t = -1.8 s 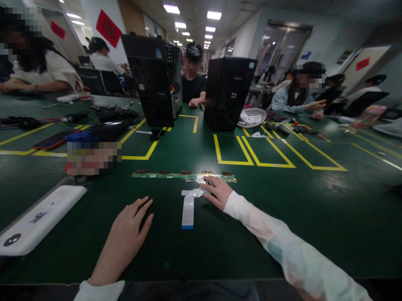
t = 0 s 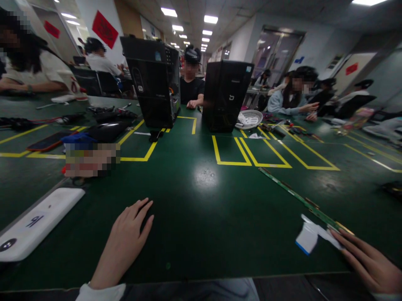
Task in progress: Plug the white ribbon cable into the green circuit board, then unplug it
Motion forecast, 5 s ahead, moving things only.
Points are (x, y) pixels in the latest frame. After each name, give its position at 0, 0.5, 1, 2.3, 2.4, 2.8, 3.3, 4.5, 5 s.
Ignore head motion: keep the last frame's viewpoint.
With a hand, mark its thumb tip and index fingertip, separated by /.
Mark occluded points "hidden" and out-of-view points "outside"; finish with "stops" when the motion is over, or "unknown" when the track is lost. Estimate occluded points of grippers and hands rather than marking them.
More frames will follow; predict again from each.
green circuit board: (305, 201) (318, 201) (309, 179) (307, 174) (307, 174) (307, 174) (307, 174) (302, 179) (304, 183)
white ribbon cable: (311, 232) (311, 219) (299, 186) (245, 175) (230, 178) (178, 205) (169, 218) stops
right hand: (344, 253)/(334, 233) (345, 257)/(334, 240) (311, 200)/(311, 195) (258, 180)/(256, 176) (245, 181)/(241, 176) (197, 201)/(191, 193) (215, 187)/(214, 174) (331, 195)/(332, 197) (347, 196)/(354, 198)

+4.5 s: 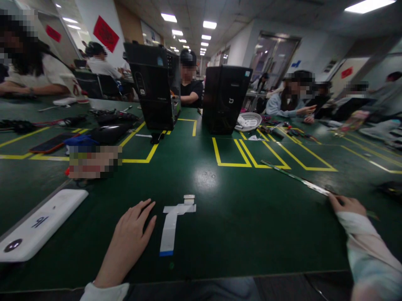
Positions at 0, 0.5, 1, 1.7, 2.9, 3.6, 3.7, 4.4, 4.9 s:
green circuit board: (300, 180) (303, 183) (303, 185) (253, 174) (188, 169) (187, 176) (185, 178) (183, 183) (185, 182)
white ribbon cable: (171, 219) (171, 219) (171, 219) (171, 219) (171, 219) (171, 219) (171, 219) (180, 210) (195, 207)
left hand: (155, 218)/(154, 203) (155, 218)/(153, 203) (155, 217)/(153, 203) (155, 218)/(153, 202) (155, 217)/(154, 203) (155, 217)/(154, 202) (156, 218)/(153, 202) (173, 225)/(180, 207) (194, 221)/(201, 207)
right hand: (329, 195)/(330, 197) (345, 196)/(351, 198) (344, 193)/(348, 196) (281, 186)/(284, 182) (213, 183)/(212, 175) (215, 194)/(212, 182) (215, 198)/(212, 186) (214, 205)/(208, 190) (214, 205)/(209, 190)

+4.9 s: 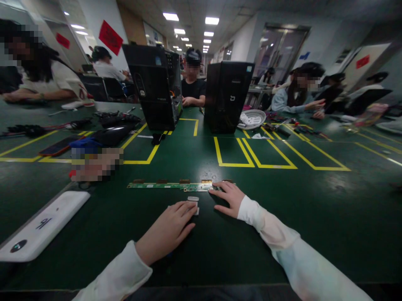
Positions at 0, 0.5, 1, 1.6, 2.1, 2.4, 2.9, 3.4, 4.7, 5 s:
green circuit board: (181, 186) (181, 186) (180, 185) (180, 186) (181, 185) (181, 186) (181, 185) (183, 186) (273, 198) (296, 201)
white ribbon cable: (194, 209) (191, 238) (190, 240) (188, 238) (186, 231) (187, 213) (187, 213) (187, 214) (274, 226) (292, 223)
left hand: (193, 224)/(200, 209) (204, 215)/(208, 202) (204, 215)/(209, 201) (204, 214)/(209, 201) (200, 207)/(206, 197) (184, 206)/(187, 195) (157, 232)/(161, 214) (162, 221)/(163, 206) stops
right hand: (214, 208)/(209, 191) (215, 206)/(210, 191) (216, 206)/(210, 191) (216, 207)/(210, 191) (216, 205)/(210, 191) (215, 205)/(209, 190) (216, 203)/(210, 190) (208, 209)/(201, 195) (303, 239)/(291, 219) (323, 242)/(313, 223)

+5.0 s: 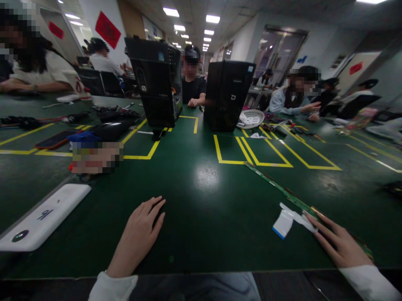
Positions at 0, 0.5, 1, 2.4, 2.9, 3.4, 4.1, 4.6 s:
green circuit board: (291, 197) (306, 190) hidden (305, 170) stops
white ribbon cable: (287, 217) (303, 207) hidden (294, 178) (288, 172) (289, 172) (290, 172) (232, 185)
right hand: (315, 235)/(307, 218) (336, 230)/(322, 224) unknown

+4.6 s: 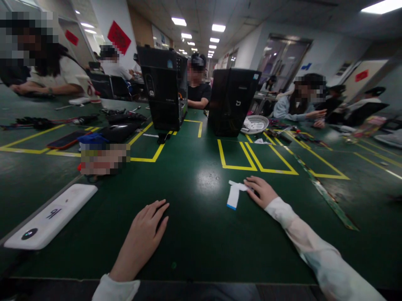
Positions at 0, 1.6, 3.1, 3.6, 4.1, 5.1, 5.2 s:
green circuit board: (315, 181) (313, 178) (307, 181) (296, 183) (283, 185) (263, 185) (256, 182)
white ribbon cable: (236, 191) (160, 223) stops
left hand: (168, 218)/(169, 204) (149, 212)/(149, 200) stops
right hand: (248, 190)/(244, 184) (328, 193)/(335, 196) (310, 196)/(314, 193) unknown

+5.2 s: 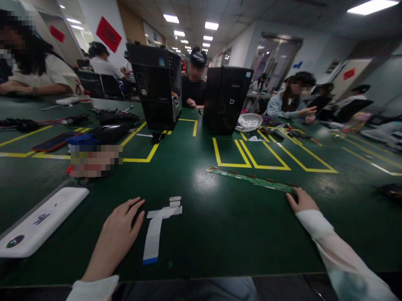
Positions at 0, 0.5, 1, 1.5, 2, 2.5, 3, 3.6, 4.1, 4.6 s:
green circuit board: (251, 179) (200, 175) (184, 176) (183, 176) (184, 176) (183, 176) (179, 179) stops
white ribbon cable: (156, 222) (156, 222) (156, 222) (156, 222) (156, 222) (156, 222) (156, 222) (177, 211) (204, 196) (205, 194)
left hand: (144, 213)/(143, 200) (143, 213)/(143, 200) (143, 213)/(143, 201) (144, 213)/(143, 201) (144, 213)/(143, 201) (144, 213)/(143, 201) (154, 217)/(158, 203) (187, 226)/(194, 209) (207, 210)/(209, 194) (207, 208)/(208, 193)
right hand: (287, 194)/(291, 188) (238, 182)/(241, 173) (224, 190)/(221, 180) (216, 187)/(211, 181) (216, 194)/(210, 184) (214, 197)/(210, 183) stops

